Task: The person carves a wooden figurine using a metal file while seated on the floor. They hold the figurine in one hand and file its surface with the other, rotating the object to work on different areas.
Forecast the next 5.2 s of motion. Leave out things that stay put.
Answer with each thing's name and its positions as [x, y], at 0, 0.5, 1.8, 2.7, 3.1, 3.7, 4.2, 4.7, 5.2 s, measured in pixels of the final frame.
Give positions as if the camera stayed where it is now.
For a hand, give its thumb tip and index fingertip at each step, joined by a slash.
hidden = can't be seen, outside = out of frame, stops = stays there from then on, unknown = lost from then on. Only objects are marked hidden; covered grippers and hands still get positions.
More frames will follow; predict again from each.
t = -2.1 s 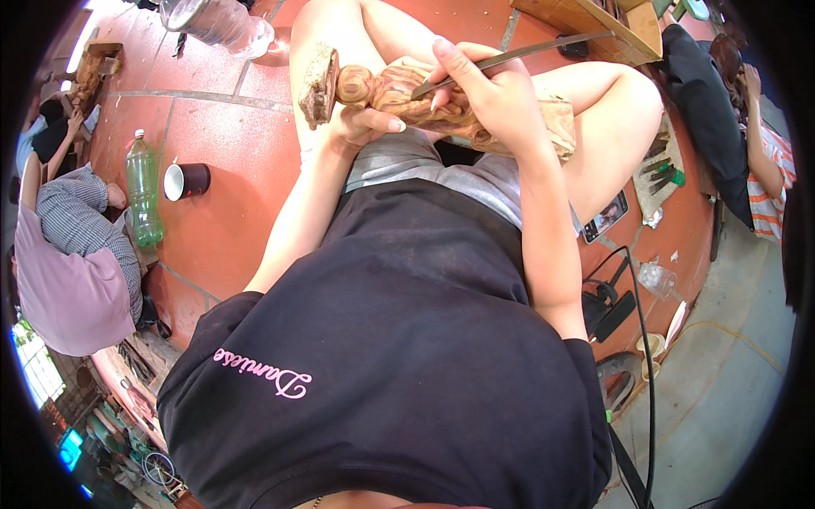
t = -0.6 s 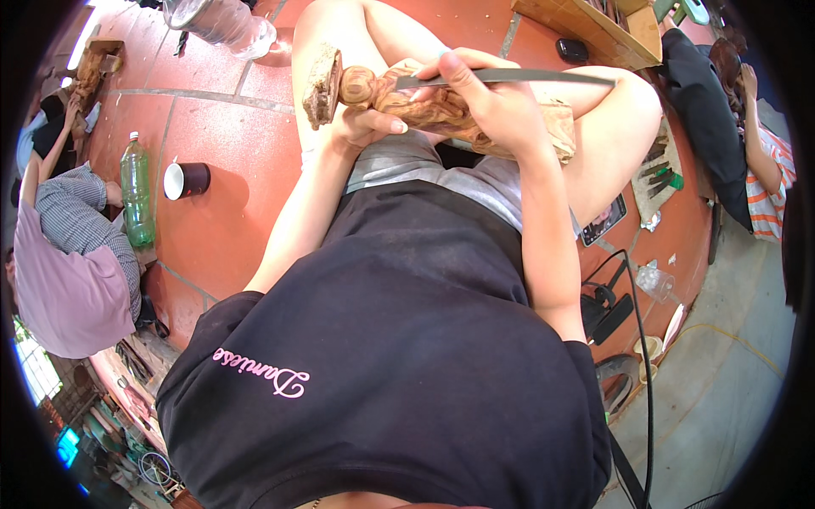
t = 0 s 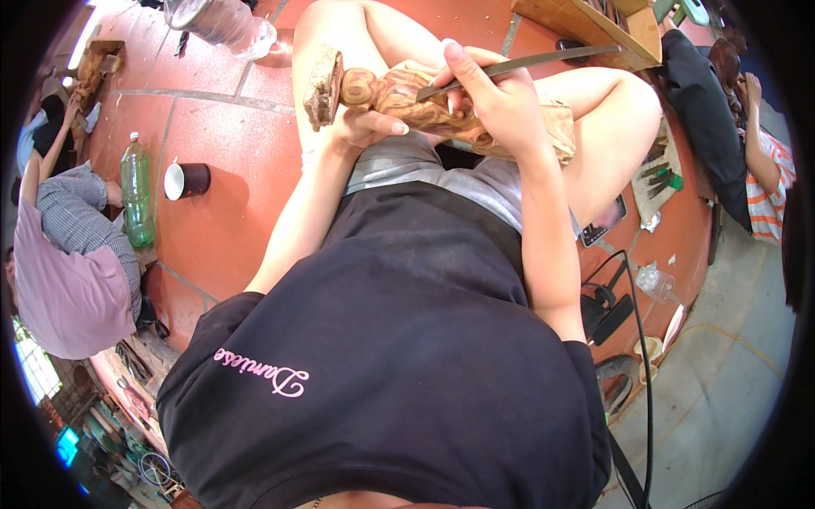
flat metal file: [514, 64] [504, 80] [507, 81] [512, 75] [505, 86] [650, 226] [610, 223] [673, 203] [650, 224]
left hand: [401, 134]/[428, 78] [397, 133]/[428, 77] [397, 132]/[430, 78] [401, 134]/[432, 78] [398, 135]/[430, 79] [403, 123]/[444, 72] [399, 122]/[440, 72] [395, 120]/[435, 71] [395, 122]/[433, 73]
right hand: [447, 54]/[438, 78] [443, 53]/[428, 83] [448, 53]/[430, 85] [458, 53]/[434, 82] [453, 53]/[433, 87] [664, 195]/[678, 188] [616, 214]/[630, 206] [700, 190]/[686, 136] [676, 191]/[678, 173]

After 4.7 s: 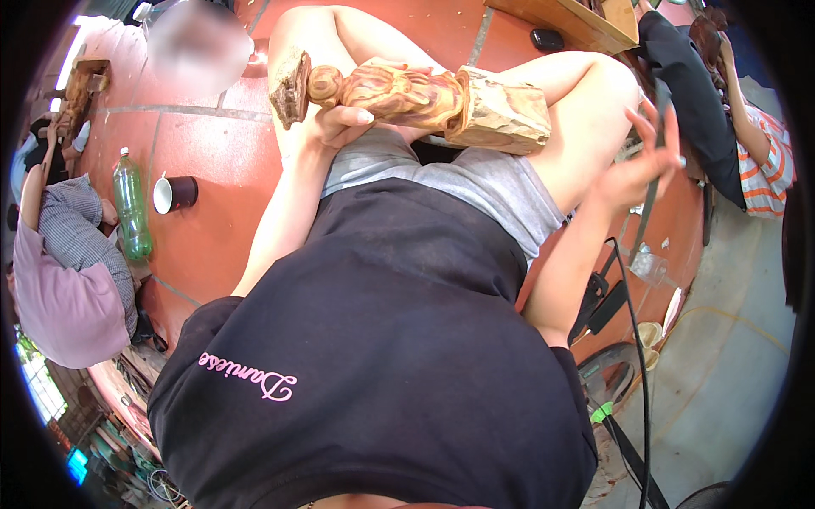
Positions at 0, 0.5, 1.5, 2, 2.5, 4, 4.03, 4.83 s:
carved wooden figurine: [415, 99] [417, 99] [413, 108] [412, 105] [411, 107] [409, 106] [408, 106] [377, 81]
flat metal file: [655, 178] [634, 204] [474, 44] [464, 47] [465, 41] [461, 52] [459, 57] [407, 114]
left hand: [364, 118]/[403, 67] [364, 119]/[401, 69] [368, 122]/[396, 73] [366, 123]/[396, 73] [366, 125]/[397, 67] [366, 125]/[380, 87] [365, 126]/[376, 89] [365, 113]/[378, 98]
right hand: [681, 161]/[663, 109] [658, 167]/[660, 150] [418, 24]/[398, 68] [412, 27]/[396, 76] [409, 29]/[399, 74] [406, 30]/[385, 65] [406, 32]/[381, 65] [352, 103]/[365, 102]

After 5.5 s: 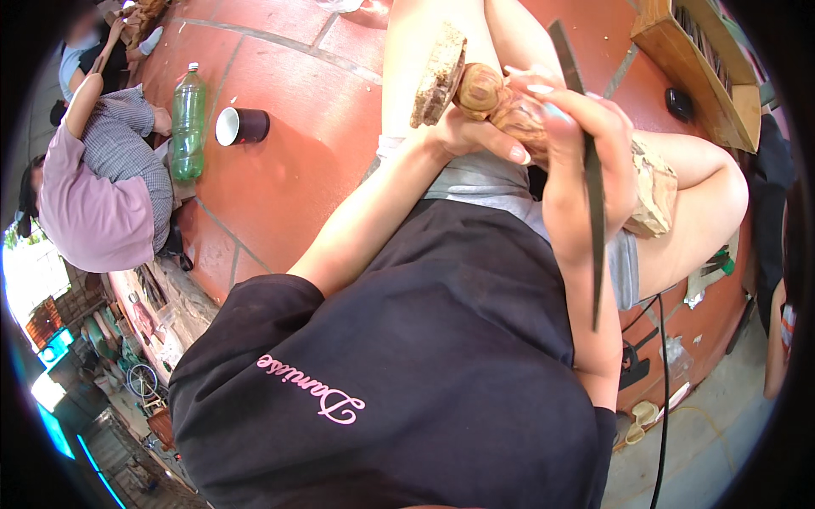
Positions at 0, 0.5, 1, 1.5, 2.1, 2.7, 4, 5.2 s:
carved wooden figurine: [532, 125] [515, 122] [512, 121] [599, 161] [603, 163] [603, 162] [542, 117] [578, 37]
flat metal file: [591, 165] [527, 156] [523, 155] [502, 162] [514, 161] [525, 151] [633, 114] [630, 61]
left hand: [518, 141]/[555, 94] [510, 100]/[521, 61] [507, 97]/[516, 60] [502, 95]/[512, 65] [501, 91]/[511, 66] [509, 112]/[518, 73] [523, 118]/[553, 81] outside
right hand: [535, 114]/[550, 101] [465, 113]/[497, 102] [462, 115]/[495, 101] [463, 108]/[486, 106] [462, 104]/[489, 104] [461, 111]/[489, 102] [678, 93]/[562, 30] [627, 46]/[599, 34]

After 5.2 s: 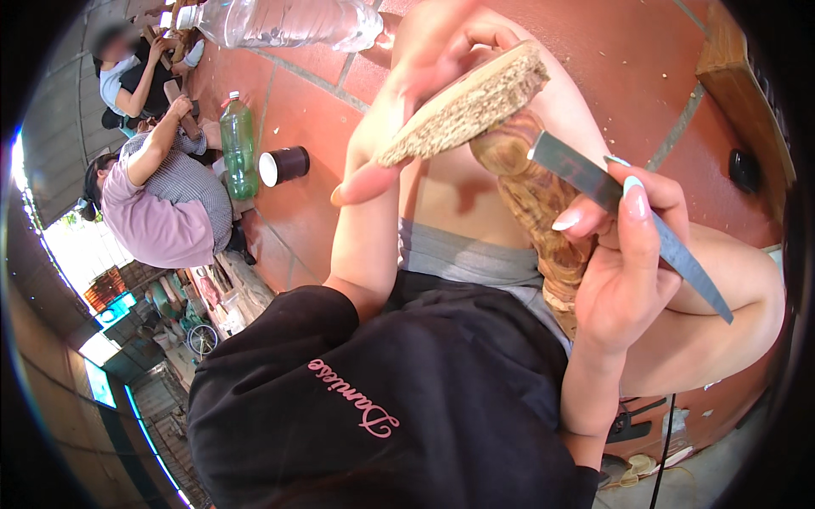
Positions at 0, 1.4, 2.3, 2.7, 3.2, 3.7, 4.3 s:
carved wooden figurine: [545, 210] [512, 181] [610, 289] [620, 286] [598, 297] stops
flat metal file: [643, 216] [563, 215] [557, 214] [562, 212] [572, 211] stops
left hand: [341, 194]/[500, 8] [464, 25]/[512, 47] [484, 32]/[491, 26] [468, 19]/[503, 40] [453, 15]/[514, 50] [466, 22]/[518, 50] [464, 12]/[516, 50]
right hand: [648, 190]/[612, 157] [509, 146]/[528, 134] [502, 144]/[521, 134] [510, 134]/[520, 126] [514, 129]/[524, 123] [508, 131]/[518, 128] [511, 130]/[515, 122]

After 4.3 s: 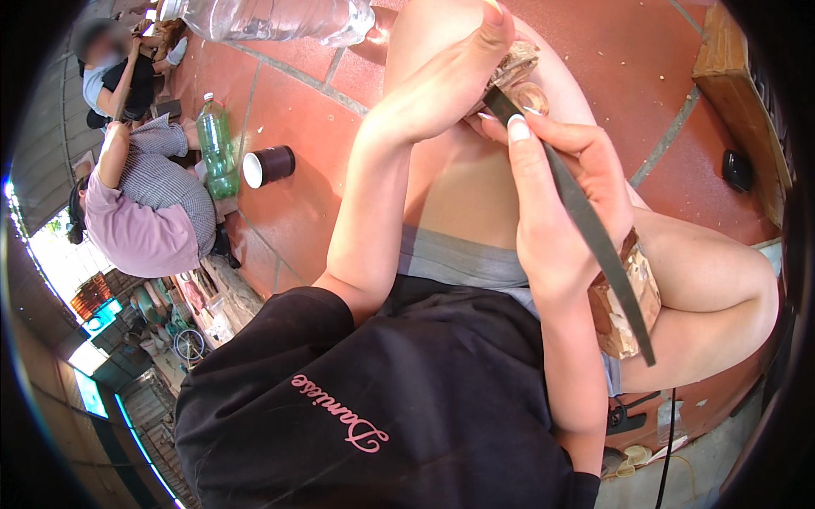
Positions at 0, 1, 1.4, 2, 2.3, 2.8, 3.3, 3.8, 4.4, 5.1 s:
carved wooden figurine: [614, 305] [541, 197] [562, 148] [559, 142] [562, 142] [620, 276] [554, 196] [577, 231] [587, 248] [584, 241]
flat metal file: [586, 219] [608, 220] [554, 248] [540, 232] [525, 228] [576, 222] [629, 309] [612, 360] [610, 350] [661, 423]
left hand: [485, 6]/[523, 49] [498, 5]/[542, 58] [540, 14]/[527, 34] [556, 6]/[517, 35] [554, 4]/[512, 40] outside/[503, 52] outside/[531, 56] [513, 3]/[529, 51] [558, 279]/[550, 225] [559, 285]/[554, 273]
right hand: [525, 133]/[529, 125] [551, 147]/[559, 126] [519, 176]/[534, 151] [506, 160]/[519, 145] [503, 162]/[513, 148] [515, 151]/[525, 132] [604, 244]/[611, 214] [594, 323]/[646, 310] [603, 317]/[659, 313] [671, 458]/[692, 370]

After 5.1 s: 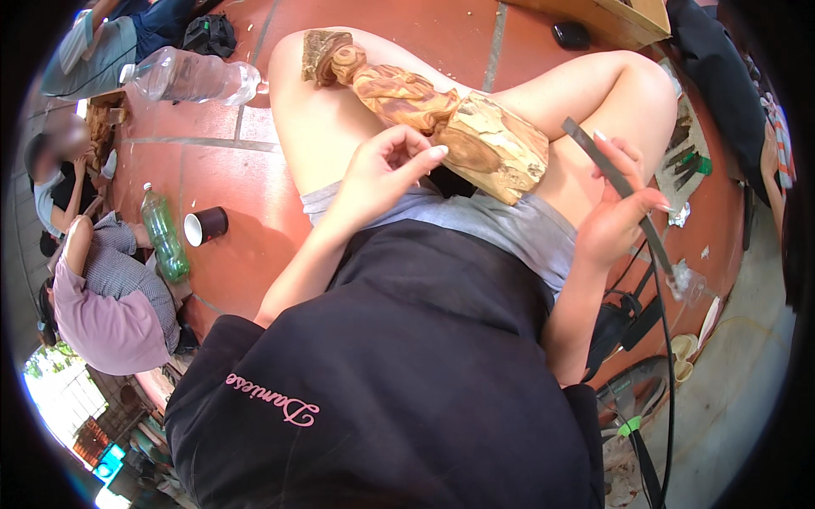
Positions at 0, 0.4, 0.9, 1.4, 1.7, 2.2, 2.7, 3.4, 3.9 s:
carved wooden figurine: [430, 112] [429, 116] [429, 116] [435, 99] [445, 85] [449, 81] [458, 74] stops
flat metal file: [627, 193] [625, 186] [652, 205] [691, 178] [664, 144] [631, 168] [639, 152] [637, 145] [635, 145]
left hand: [435, 154]/[430, 154] [406, 112]/[428, 114] [410, 94]/[427, 97] [411, 76]/[432, 86] [423, 57]/[442, 66] [424, 53]/[442, 64] [456, 75]/[457, 70] stops
right hand: [670, 203]/[605, 135] [685, 172]/[633, 124] [714, 232]/[670, 112] [714, 183]/[683, 121] [706, 165]/[651, 105] [611, 136]/[615, 121] [630, 122]/[619, 120] [619, 118]/[609, 112] [618, 115]/[607, 111]

